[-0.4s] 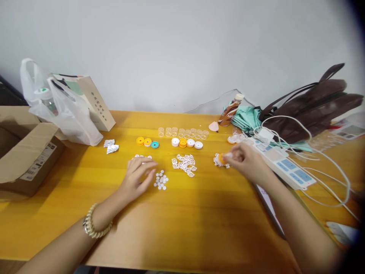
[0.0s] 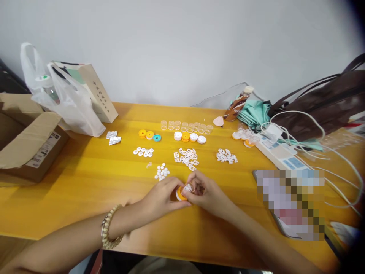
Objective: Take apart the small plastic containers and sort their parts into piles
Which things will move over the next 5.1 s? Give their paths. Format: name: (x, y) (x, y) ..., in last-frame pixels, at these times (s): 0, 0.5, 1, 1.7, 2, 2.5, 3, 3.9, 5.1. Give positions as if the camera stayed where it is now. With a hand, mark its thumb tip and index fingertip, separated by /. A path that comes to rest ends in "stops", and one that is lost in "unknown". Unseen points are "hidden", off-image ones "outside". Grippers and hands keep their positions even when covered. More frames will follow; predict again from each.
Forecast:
clear plastic cap: (188, 189) (190, 193) (188, 190) (192, 192) (190, 192) (192, 204) (197, 187) (218, 128) (215, 129)
orange plastic disc: (181, 193) (181, 199) (182, 195) (183, 196) (183, 195) (183, 205) (184, 197) (183, 195) (183, 192)
white round base: (178, 195) hidden hidden (179, 198) (179, 198) (180, 206) (179, 200) (178, 197) hidden
white plastic spindle insert: (188, 188) (189, 194) (186, 191) (190, 193) (188, 195) (190, 206) (187, 193) (186, 194) (207, 165)
left hand: (191, 205)/(186, 191) (186, 207)/(182, 199) (188, 205)/(184, 190) (186, 206)/(183, 191) (185, 206)/(183, 191) (187, 218)/(186, 199) (186, 208)/(186, 183) (183, 206)/(185, 181) (184, 201)/(185, 188)
right hand: (184, 192)/(190, 187) (181, 197)/(188, 193) (186, 197)/(187, 180) (186, 197)/(187, 184) (186, 199)/(186, 191) (189, 209)/(187, 203) (198, 195)/(197, 187) (215, 132)/(218, 125) (201, 168)/(203, 169)

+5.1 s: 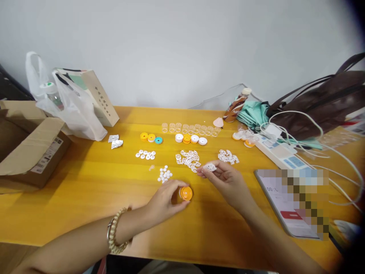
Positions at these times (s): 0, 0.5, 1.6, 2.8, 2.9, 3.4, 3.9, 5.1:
orange plastic disc: (186, 193) (183, 180) (184, 177) stops
white plastic spindle insert: (209, 167) (192, 161) (184, 170) (186, 179) (185, 179) (182, 179) (174, 170) (183, 175)
white perforated plate: hidden hidden hidden hidden hidden (188, 172) (202, 158) (204, 164)
left hand: (187, 203)/(188, 189) (184, 186)/(187, 176) (184, 175)/(185, 166) (178, 183)/(186, 177) (178, 183)/(186, 176) (179, 181)/(184, 175) (175, 174)/(181, 163) (182, 171)/(182, 176)
right hand: (204, 169)/(205, 170) (193, 162)/(190, 167) unknown

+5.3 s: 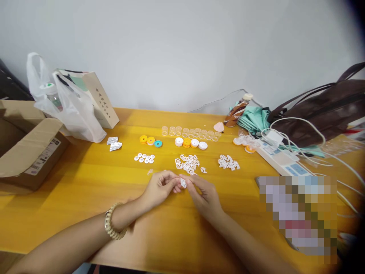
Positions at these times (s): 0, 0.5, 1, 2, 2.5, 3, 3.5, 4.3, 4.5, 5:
orange plastic disc: (182, 183) (182, 183) (182, 183) (182, 183) (182, 183) (183, 183) (185, 191) (211, 146) stops
white plastic spindle insert: (183, 183) (179, 178) (178, 177) (173, 171) (227, 158) (226, 157) hidden hidden hidden hidden
white perforated plate: (184, 183) (182, 178) (188, 176) (184, 166) hidden hidden hidden hidden hidden hidden
left hand: (182, 178)/(181, 184) (181, 175)/(178, 181) (179, 175)/(177, 180) (171, 168)/(169, 173) (178, 179)/(179, 178) (182, 189)/(182, 179) (183, 196)/(184, 188) (183, 195)/(186, 187) (184, 196)/(185, 188) (184, 194)/(184, 194)
right hand: (186, 181)/(176, 179) (183, 184)/(179, 172) (186, 179)/(183, 173) (177, 173)/(177, 165) (229, 157)/(222, 156) (224, 159)/(224, 158) (185, 197)/(185, 190) (210, 149)/(211, 145) (204, 166)/(204, 160) (189, 195)/(187, 190)

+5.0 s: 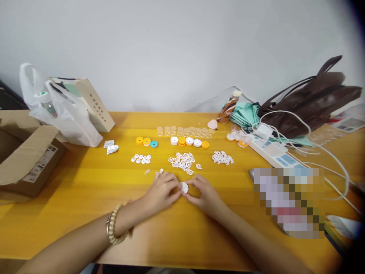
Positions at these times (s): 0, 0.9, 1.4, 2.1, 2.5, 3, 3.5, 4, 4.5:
left hand: (181, 191)/(181, 190) (170, 185)/(170, 187) (169, 183)/(171, 183) (184, 187)/(185, 193) (183, 187)/(183, 193) (180, 182)/(177, 186) (172, 183)/(172, 182) (182, 189)/(182, 188) (182, 190)/(180, 191)
right hand: (186, 192)/(184, 187) (187, 193)/(191, 192) (187, 193)/(190, 192) (187, 195)/(189, 191) (187, 196)/(187, 192) (187, 195)/(188, 191) stops

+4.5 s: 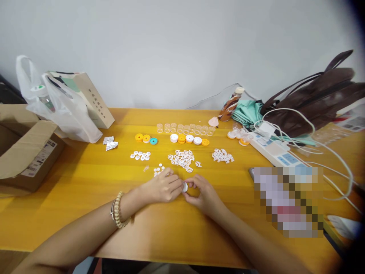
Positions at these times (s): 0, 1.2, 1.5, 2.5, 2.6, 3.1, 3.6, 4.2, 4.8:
white round base: (185, 187) (187, 180) (188, 184) (154, 140) stops
small white wheel: hidden (181, 187) (182, 186) (184, 186) (184, 187) (154, 170) (131, 156) stops
orange round container base: (244, 142) (244, 142) (244, 142) (244, 142) (244, 142) (243, 142) (242, 143) (194, 182) (180, 195)
clear plastic cap: (246, 137) (246, 137) (246, 137) (246, 137) (246, 137) (246, 138) (247, 138) (201, 176) (186, 191)
white plastic spindle insert: hidden hidden hidden hidden hidden hidden hidden (200, 176) (185, 191)
left hand: (180, 187)/(179, 188) (155, 179)/(156, 177) (181, 188)/(188, 186) (170, 168)/(173, 166) (178, 186)/(182, 184) (181, 192)/(181, 193) (130, 159)/(128, 161) (157, 179)/(159, 170) (189, 205)/(190, 201)
right hand: (187, 191)/(185, 185) (190, 185)/(189, 179) (189, 189)/(188, 181) (185, 187)/(183, 187) (186, 188)/(185, 186) (230, 147)/(232, 143) (242, 141)/(247, 135) (194, 178)/(202, 174) (181, 197)/(187, 194)

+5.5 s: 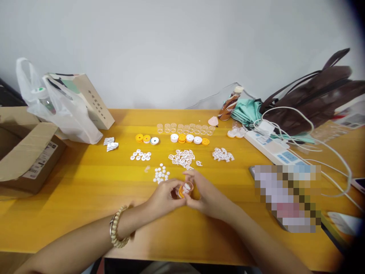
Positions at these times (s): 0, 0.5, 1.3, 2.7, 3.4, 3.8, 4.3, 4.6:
orange round container base: (182, 192) (184, 192) (183, 193) (190, 194) (187, 188) (187, 190) (185, 191) (185, 194)
clear plastic cap: (188, 187) (188, 188) (189, 191) (146, 127) (154, 129) stops
white plastic spindle insert: (186, 188) (188, 188) (189, 190) (190, 191) (189, 185) (187, 187) (179, 169) (180, 169)
left hand: (187, 198)/(190, 191) (187, 198)/(190, 190) (191, 200)/(192, 192) (153, 133)/(151, 123) (163, 133)/(162, 127) (186, 189)/(190, 191) (179, 169)/(179, 164) (180, 173)/(185, 164)
right hand: (186, 193)/(184, 175) (185, 193)/(185, 179) (189, 197)/(188, 192) (191, 180)/(195, 168) (188, 194)/(189, 187) (184, 194)/(187, 190) (187, 198)/(180, 188) (188, 195)/(183, 180)

